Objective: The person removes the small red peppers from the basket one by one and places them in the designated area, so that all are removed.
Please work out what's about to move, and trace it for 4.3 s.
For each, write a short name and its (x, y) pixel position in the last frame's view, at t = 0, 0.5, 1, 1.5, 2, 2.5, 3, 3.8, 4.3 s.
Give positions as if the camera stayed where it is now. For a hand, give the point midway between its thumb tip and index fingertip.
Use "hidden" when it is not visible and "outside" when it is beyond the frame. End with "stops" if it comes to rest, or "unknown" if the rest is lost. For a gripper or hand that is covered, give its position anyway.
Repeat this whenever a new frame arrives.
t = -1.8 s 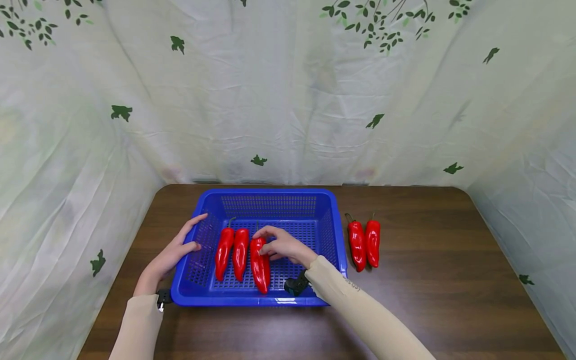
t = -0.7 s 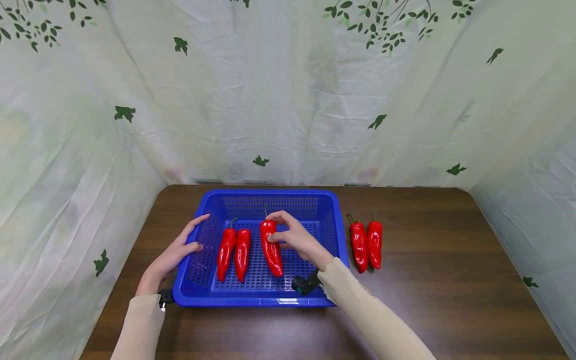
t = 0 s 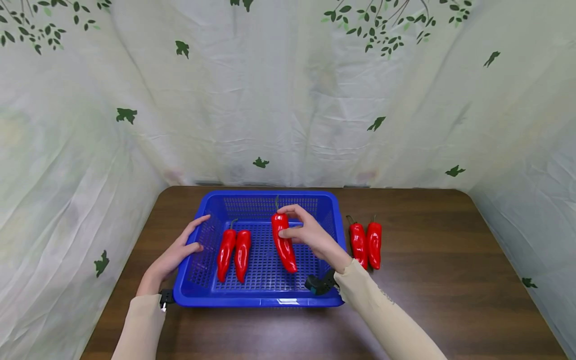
red pepper: (284, 243) (296, 239) (312, 239) (328, 238) (342, 237) (356, 238) (370, 238) (382, 240) (388, 241)
right hand: (271, 222) (284, 218) (300, 217) (318, 216) (331, 215) (347, 216) (361, 217) (374, 218) (381, 220)

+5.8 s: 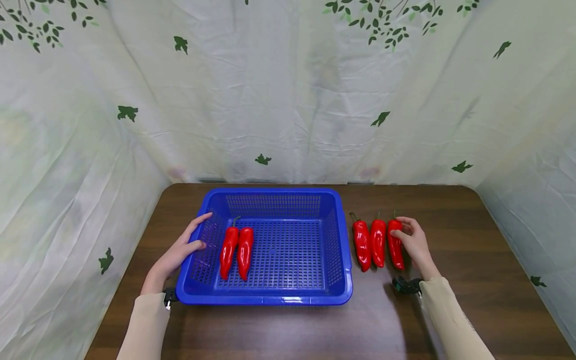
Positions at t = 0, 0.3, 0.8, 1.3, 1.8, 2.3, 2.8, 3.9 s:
right hand: (387, 224) (385, 224) (387, 225) (389, 224) (395, 214) (368, 208) (327, 211) (274, 214)

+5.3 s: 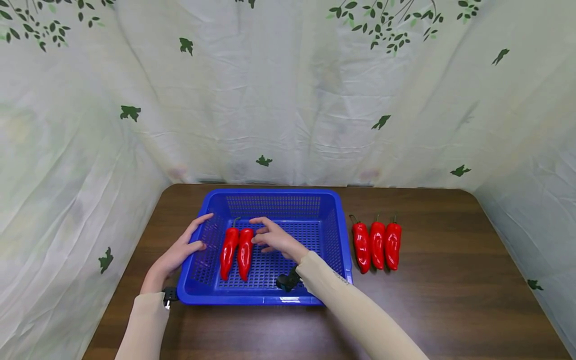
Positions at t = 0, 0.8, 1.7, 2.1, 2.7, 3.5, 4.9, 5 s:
red pepper: (245, 254) (244, 255) (246, 249) (249, 246) (258, 236) (274, 229) (321, 223) (326, 223)
right hand: (242, 232) (234, 240) (233, 241) (235, 238) (245, 226) (262, 219) (311, 210) (315, 209)

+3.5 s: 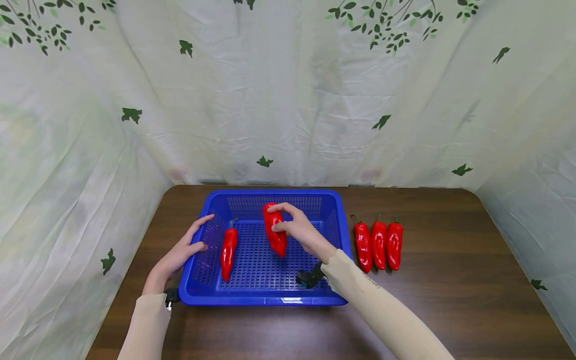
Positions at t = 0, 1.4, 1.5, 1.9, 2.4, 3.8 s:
red pepper: (275, 230) (322, 223) (326, 223) (340, 223) (353, 223) (391, 232)
right hand: (263, 220) (312, 211) (316, 210) (330, 209) (344, 208) (381, 217)

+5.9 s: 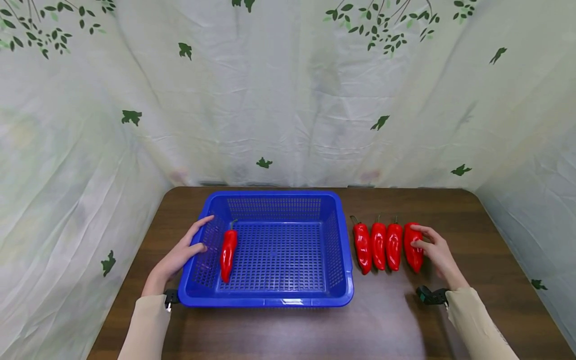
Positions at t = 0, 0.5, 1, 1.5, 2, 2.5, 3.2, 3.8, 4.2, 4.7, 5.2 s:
right hand: (404, 233) (403, 234) (413, 228) (399, 218) (370, 216) (347, 212) (307, 214) (284, 220) (272, 222) (255, 228) (245, 232)

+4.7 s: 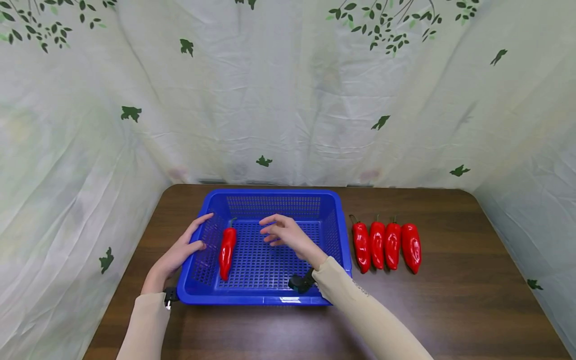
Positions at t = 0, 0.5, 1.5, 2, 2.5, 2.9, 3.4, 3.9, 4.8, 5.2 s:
red pepper: (228, 253) (228, 253) (228, 253) (226, 254) (226, 258) (228, 258) (238, 253) (241, 248) (267, 234) (278, 229)
right hand: (255, 226) (244, 230) (223, 242) (219, 244) (219, 247) (222, 247) (228, 242) (232, 237) (256, 222) (268, 218)

